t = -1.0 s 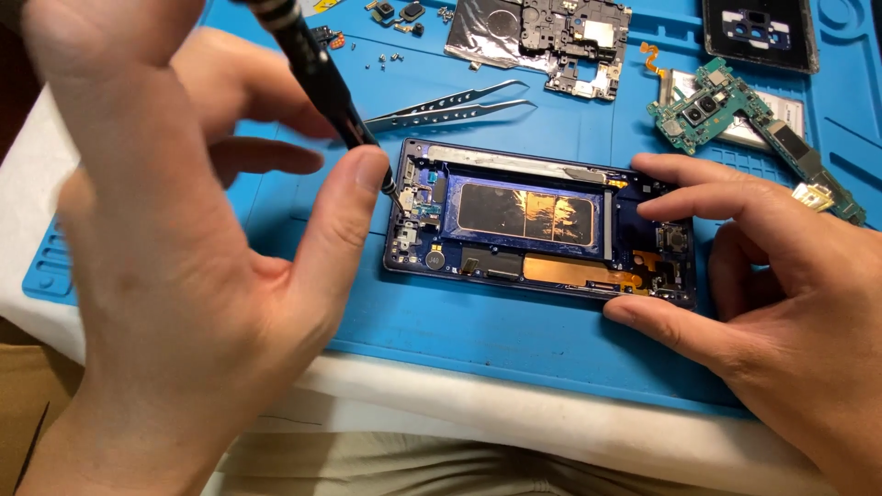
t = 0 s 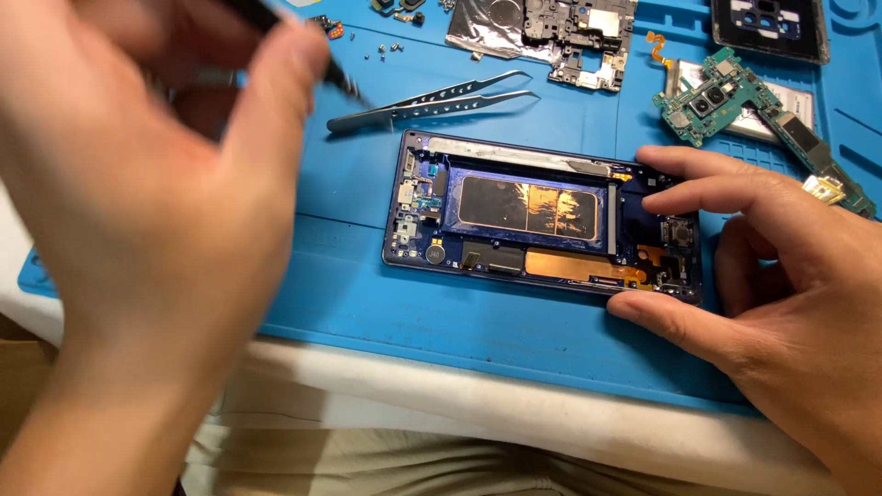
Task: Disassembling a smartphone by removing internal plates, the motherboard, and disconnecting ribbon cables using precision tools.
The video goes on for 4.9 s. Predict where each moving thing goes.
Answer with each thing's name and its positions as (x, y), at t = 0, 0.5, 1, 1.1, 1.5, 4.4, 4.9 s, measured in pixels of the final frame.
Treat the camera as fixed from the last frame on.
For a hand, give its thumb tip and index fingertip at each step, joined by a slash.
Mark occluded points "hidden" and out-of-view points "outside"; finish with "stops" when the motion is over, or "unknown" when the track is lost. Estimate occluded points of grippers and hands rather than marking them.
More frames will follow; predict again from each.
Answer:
black precision screwdriver: (255, 14) (332, 5) (121, 52) (151, 99) hidden (150, 227) (150, 227)
left hand: (228, 108)/(272, 142) (287, 13)/(339, 74) (127, 92)/(101, 50) (144, 125)/(126, 85) (406, 86)/(404, 57) unknown
right hand: (616, 294)/(654, 211) (612, 296)/(651, 213) (614, 301)/(652, 217) (614, 300)/(651, 218) (617, 295)/(656, 217) (439, 211)/(447, 198) (448, 187)/(458, 189)

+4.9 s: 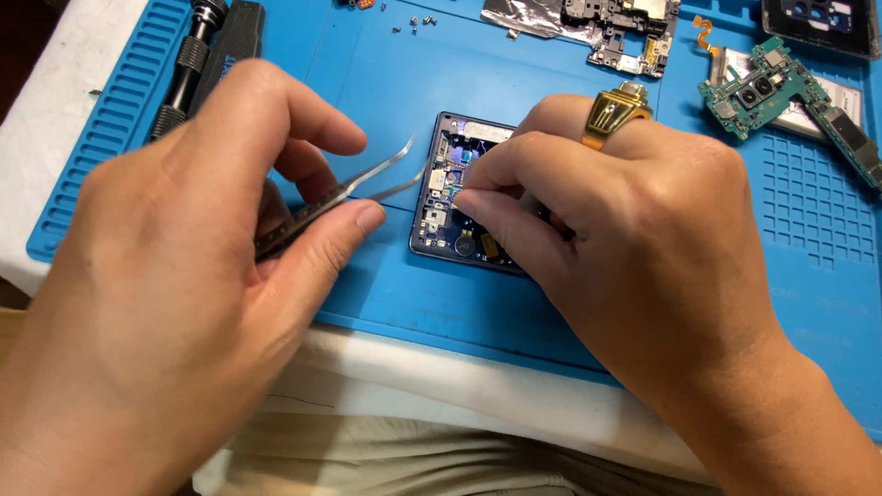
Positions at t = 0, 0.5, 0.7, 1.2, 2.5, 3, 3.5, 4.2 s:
curved metal tweezers: hidden (399, 101) (394, 100) (385, 99) (394, 110) (394, 116) (399, 117) (406, 128)
right hand: (476, 184)/(487, 187) (499, 304)/(565, 165) (494, 315)/(560, 167) (501, 305)/(554, 195) stops

